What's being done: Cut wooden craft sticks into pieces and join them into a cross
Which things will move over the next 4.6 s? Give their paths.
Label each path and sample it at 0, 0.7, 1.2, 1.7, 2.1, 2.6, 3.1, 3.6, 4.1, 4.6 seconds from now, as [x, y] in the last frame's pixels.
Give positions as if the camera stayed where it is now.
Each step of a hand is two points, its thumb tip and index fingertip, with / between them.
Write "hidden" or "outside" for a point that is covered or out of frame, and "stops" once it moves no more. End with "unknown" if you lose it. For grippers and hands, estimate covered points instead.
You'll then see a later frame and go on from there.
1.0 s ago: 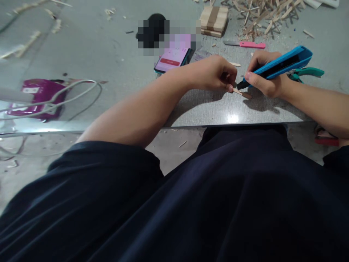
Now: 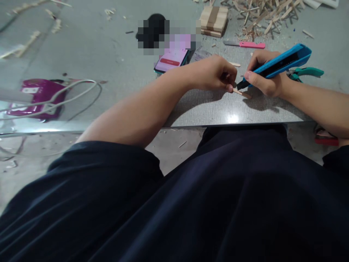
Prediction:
blue utility knife: [276, 65] [275, 62] [272, 63] [273, 62] [273, 62] [272, 70] [269, 72] [272, 71] [271, 84] [269, 91]
left hand: [232, 92]/[228, 89] [229, 90]/[227, 88] [229, 91]/[228, 88] [230, 90]/[228, 89] [230, 91]/[228, 89] [229, 91]/[228, 89] [229, 90]/[227, 88] [230, 90]/[227, 89] [234, 80]/[225, 87] [235, 79]/[227, 88]
right hand: [242, 77]/[250, 78] [237, 77]/[251, 76] [239, 72]/[251, 75] [235, 74]/[251, 75] [235, 76]/[250, 75] [236, 88]/[248, 81] [234, 86]/[246, 82] [239, 82]/[246, 81] [239, 88]/[241, 82] [239, 88]/[244, 86]

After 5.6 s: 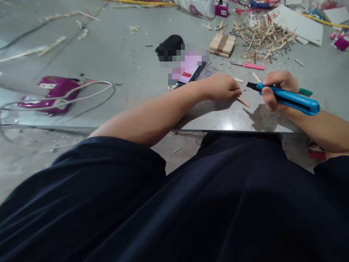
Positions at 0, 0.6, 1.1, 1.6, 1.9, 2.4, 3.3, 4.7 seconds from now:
blue utility knife: [285, 97] [271, 97] [269, 96] [269, 95] [269, 96] [269, 94] [269, 94] [265, 88]
left hand: [238, 93]/[233, 100] [237, 93]/[231, 101] [237, 93]/[231, 101] [232, 92]/[235, 93] [231, 97]/[232, 96] stops
right hand: [257, 90]/[256, 88] [243, 99]/[247, 97] [243, 98]/[246, 96] [242, 100]/[247, 95] [244, 101]/[247, 98] [243, 99]/[247, 96] [242, 101]/[247, 97] [234, 102]/[244, 95]

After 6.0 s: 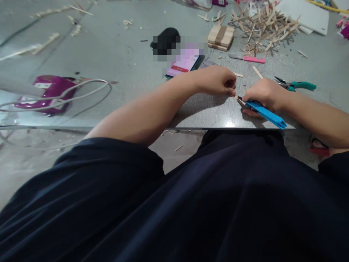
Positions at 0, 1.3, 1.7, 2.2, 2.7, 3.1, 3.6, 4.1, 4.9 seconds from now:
blue utility knife: [263, 111] hidden [268, 95] [267, 96] [262, 87] [264, 87] [268, 77] [256, 69] [274, 79]
wooden craft stick: [240, 103] [238, 101] [239, 101] [239, 100] [238, 100] [238, 101] [243, 109] [244, 114] [240, 103]
left hand: [231, 95]/[231, 92] [231, 94]/[230, 92] [231, 94]/[231, 91] [231, 94]/[230, 92] [230, 94]/[230, 93] [229, 94]/[227, 93] [233, 96]/[227, 93] [240, 100]/[228, 93] [233, 96]/[226, 93]

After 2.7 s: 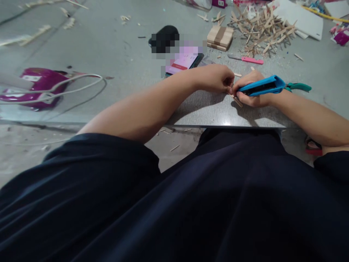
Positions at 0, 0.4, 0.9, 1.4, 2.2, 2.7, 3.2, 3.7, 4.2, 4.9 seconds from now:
blue utility knife: [260, 87] [262, 88] [266, 77] [255, 70] [272, 80] [270, 90] [270, 91] [268, 88] [265, 80] [264, 74]
wooden craft stick: [236, 100] [236, 101] [241, 109] [242, 113] [238, 103] [238, 103] [239, 103] [240, 104] [240, 106] [244, 112]
left hand: [228, 94]/[228, 93] [228, 94]/[226, 93] [232, 96]/[226, 93] [238, 99]/[227, 93] [231, 96]/[225, 93] [233, 97]/[226, 94] [232, 97]/[226, 93] [232, 96]/[226, 93] [234, 100]/[224, 92] [235, 98]/[227, 94]
right hand: [236, 98]/[234, 100] [237, 99]/[234, 99] [235, 100]/[242, 101] [227, 91]/[239, 94] [237, 94]/[243, 91] [240, 102]/[244, 96] [238, 103]/[245, 96] [238, 101]/[244, 96] [239, 102]/[245, 95] [239, 106]/[247, 99]

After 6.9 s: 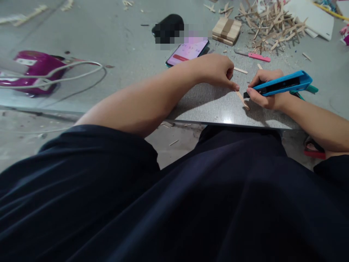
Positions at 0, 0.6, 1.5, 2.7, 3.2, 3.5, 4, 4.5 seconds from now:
blue utility knife: [279, 85] [278, 85] [276, 78] [277, 81] [274, 80] [269, 118] [277, 93] [276, 93]
left hand: [243, 90]/[229, 85] [242, 90]/[229, 84] [240, 91]/[228, 84] [240, 93]/[231, 85] [237, 95]/[231, 87] stops
right hand: [244, 94]/[251, 93] [240, 96]/[251, 94] [241, 95]/[249, 91] [242, 100]/[250, 95] [242, 98]/[249, 95] [240, 106]/[248, 106] [244, 104]/[249, 99] [245, 101]/[247, 99]

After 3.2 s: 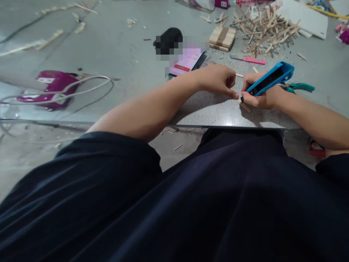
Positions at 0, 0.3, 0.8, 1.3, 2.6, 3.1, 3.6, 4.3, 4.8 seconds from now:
blue utility knife: [269, 80] [267, 117] [273, 93] [272, 93] [271, 87] [270, 84] [269, 88] [272, 106] [273, 87]
right hand: [240, 100]/[246, 96] [238, 108]/[246, 107] [241, 105]/[246, 100] [242, 103]/[244, 100] [240, 98]/[246, 97] [237, 100]/[247, 94] [241, 102]/[247, 97] [241, 102]/[243, 100] [239, 98]/[245, 96]

